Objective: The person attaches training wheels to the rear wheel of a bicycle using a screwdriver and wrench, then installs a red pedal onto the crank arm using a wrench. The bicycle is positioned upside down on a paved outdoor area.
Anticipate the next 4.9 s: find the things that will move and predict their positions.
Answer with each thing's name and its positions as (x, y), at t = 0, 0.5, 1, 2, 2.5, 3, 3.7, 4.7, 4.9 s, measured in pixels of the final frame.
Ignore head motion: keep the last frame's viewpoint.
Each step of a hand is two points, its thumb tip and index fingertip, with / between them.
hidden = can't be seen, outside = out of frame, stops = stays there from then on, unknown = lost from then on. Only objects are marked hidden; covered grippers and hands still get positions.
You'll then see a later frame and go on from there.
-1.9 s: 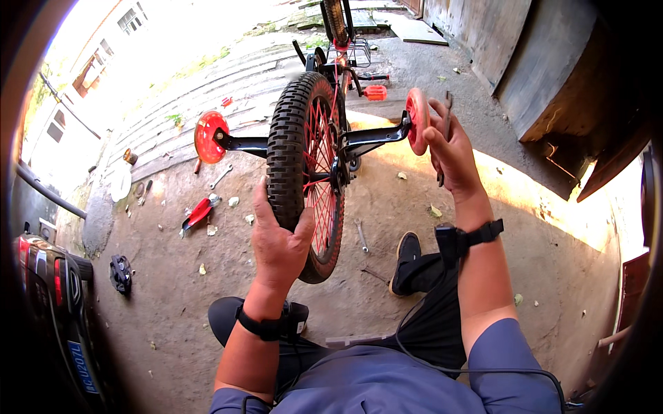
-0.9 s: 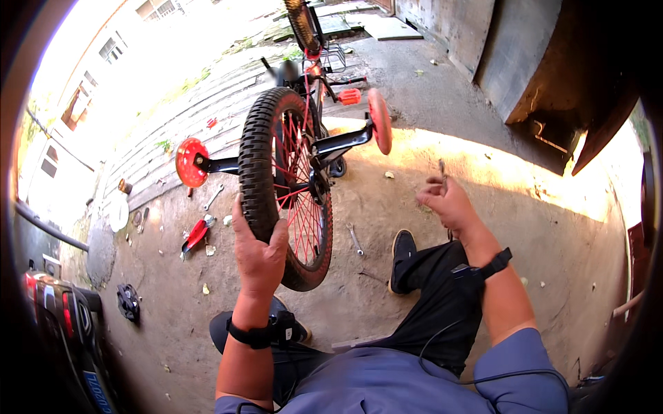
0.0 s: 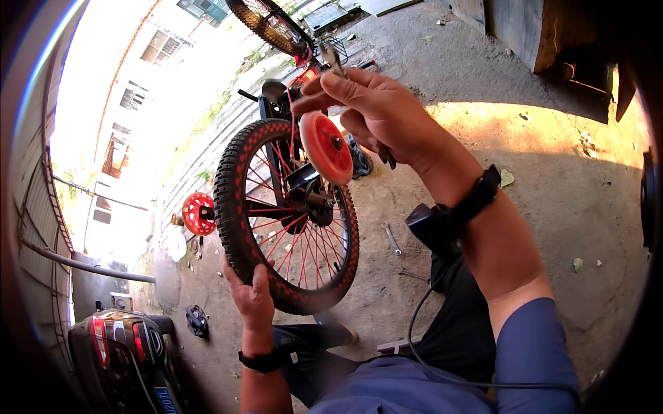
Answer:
silver open-end wrench: (357, 101) (352, 67) (380, 138) (388, 104) (408, 99) (289, 251) hidden hidden hidden
red training wheel: (200, 214) (200, 214) (200, 214) (200, 214) (200, 214) (200, 214) (210, 200) (234, 177) (227, 185)
left hand: (259, 267)/(235, 245) (255, 267)/(231, 244) (255, 263)/(230, 240) (254, 262)/(229, 240) (256, 259)/(231, 239) (193, 246)/(187, 238) (201, 221)/(221, 210) (251, 219)/(259, 214) (203, 221)/(213, 206)
right hand: (329, 73)/(313, 90) (313, 53)/(294, 67) (362, 129)/(359, 143) (373, 98)/(361, 102) (388, 104)/(376, 109) (278, 286)/(279, 241) (273, 277)/(300, 230) (268, 278)/(308, 241) (269, 280)/(306, 240)

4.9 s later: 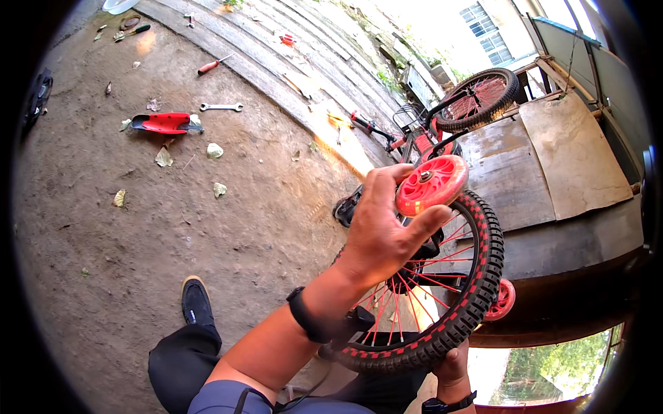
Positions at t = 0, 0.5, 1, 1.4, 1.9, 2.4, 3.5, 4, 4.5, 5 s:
left hand: (441, 210)/(405, 169) (441, 224)/(400, 169) (437, 216)/(399, 164) (329, 213)/(311, 202) (341, 297)/(321, 270) (386, 397)/(375, 374) (115, 343)/(122, 354) (143, 364)/(152, 372) (127, 348)/(132, 357) (127, 330)/(125, 317)
right hand: (455, 353)/(442, 322) (457, 354)/(443, 321) (453, 357)/(440, 321) (448, 353)/(439, 317) (456, 320)/(435, 303) (418, 382)/(409, 381) (413, 368)/(411, 352) (448, 341)/(442, 333) (442, 337)/(435, 332) (440, 339)/(434, 335)

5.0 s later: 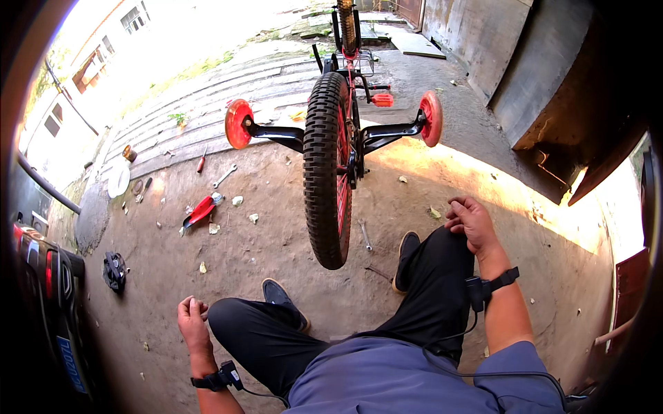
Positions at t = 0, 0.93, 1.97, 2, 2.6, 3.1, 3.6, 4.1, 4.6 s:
wooden folding stool with pink seat: hidden hidden (348, 331) (348, 331) (339, 330) (350, 357) (148, 380) (92, 316) (83, 226)
left hand: (192, 299)/(194, 297) (218, 292)/(215, 290) (247, 319)/(246, 320) (243, 326)/(244, 328) (355, 378)/(356, 377) (360, 410)/(362, 406) outside (134, 407)/(140, 410) (89, 309)/(93, 320)
right hand: (455, 202)/(449, 203) (459, 203)/(453, 203) (423, 225)/(424, 230) (425, 227)/(425, 233) (402, 245)/(408, 251) (412, 229)/(420, 234) (406, 225)/(418, 235) (368, 210)/(374, 223) (305, 195)/(312, 212)

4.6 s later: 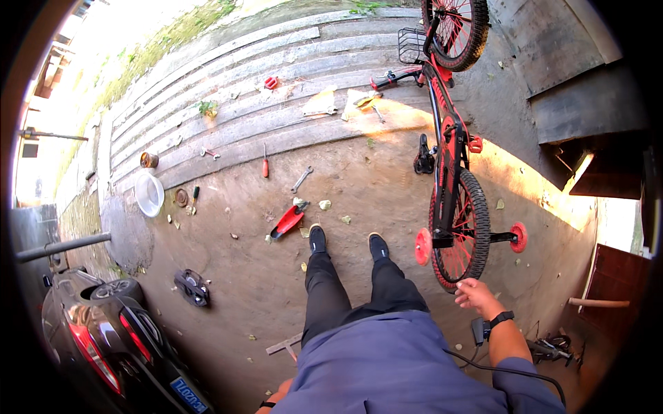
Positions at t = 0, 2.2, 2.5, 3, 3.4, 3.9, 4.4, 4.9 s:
wooden folding stool with pink seat: (289, 352) (302, 167) (308, 171) (296, 132) stops
left hand: (302, 380)/(299, 380) (277, 142)/(275, 142) (284, 141)/(281, 141) (293, 128)/(291, 128) (286, 112)/(284, 109) (274, 104)/(271, 96) (273, 96)/(271, 91) (273, 97)/(273, 92)
right hand: (459, 284)/(458, 287) (391, 185)/(388, 185) (396, 177)/(394, 177) (407, 158)/(407, 158) (402, 125)/(405, 127) (392, 107)/(396, 111) stops

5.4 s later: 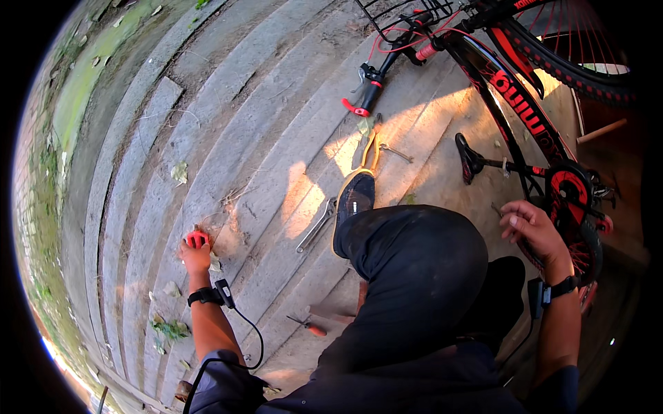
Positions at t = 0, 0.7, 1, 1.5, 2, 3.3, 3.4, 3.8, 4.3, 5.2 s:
red bicycle pedal: (197, 240) (220, 238) (255, 193) (549, 169) (577, 220) (590, 237) stops
left hand: (204, 243)/(184, 238) (213, 236)/(205, 236) (246, 186)/(239, 184) (571, 164)/(535, 119) (575, 221)/(566, 189) (591, 231)/(585, 211) (591, 230)/(586, 212) (589, 228)/(584, 212) (590, 232)/(584, 212) (586, 233)/(584, 204)
right hand: (511, 219)/(504, 212) (512, 224)/(504, 217) (523, 231)/(513, 223) (526, 214)/(515, 205) (560, 214)/(553, 203) (593, 211)/(592, 201) (593, 211)/(592, 200) (593, 211)/(592, 201) (592, 210)/(592, 199) (593, 213)/(592, 210)

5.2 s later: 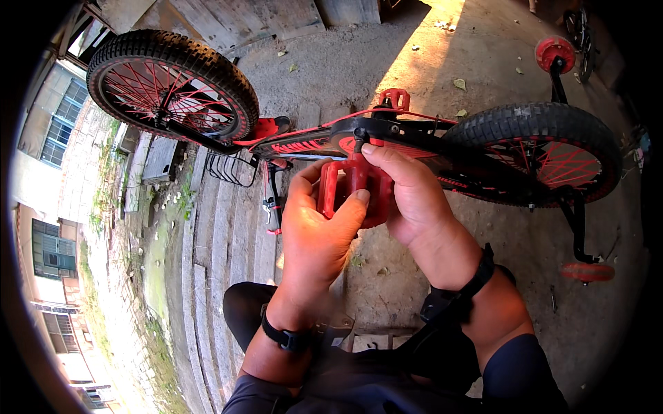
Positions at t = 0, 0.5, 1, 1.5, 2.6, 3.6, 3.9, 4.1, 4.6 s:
red bicycle pedal: (354, 191) (346, 190) (340, 190) (342, 192) (361, 194) (259, 246) (269, 245) (266, 242) (251, 244)
left hand: (363, 192)/(335, 167) (353, 188)/(331, 162) (335, 149)/(364, 159) (342, 146)/(369, 158) (349, 141)/(349, 151) (255, 238)/(259, 227) (270, 236)/(274, 229) (269, 232)/(272, 228) (257, 236)/(259, 228)
right hand: (372, 144)/(359, 149) (373, 170)/(348, 177) (374, 163)/(342, 171) (371, 164)/(342, 169) (376, 166)/(340, 175) (504, 308)/(495, 298) (517, 329)/(515, 327) (495, 339)/(495, 338) (475, 354)/(472, 354)

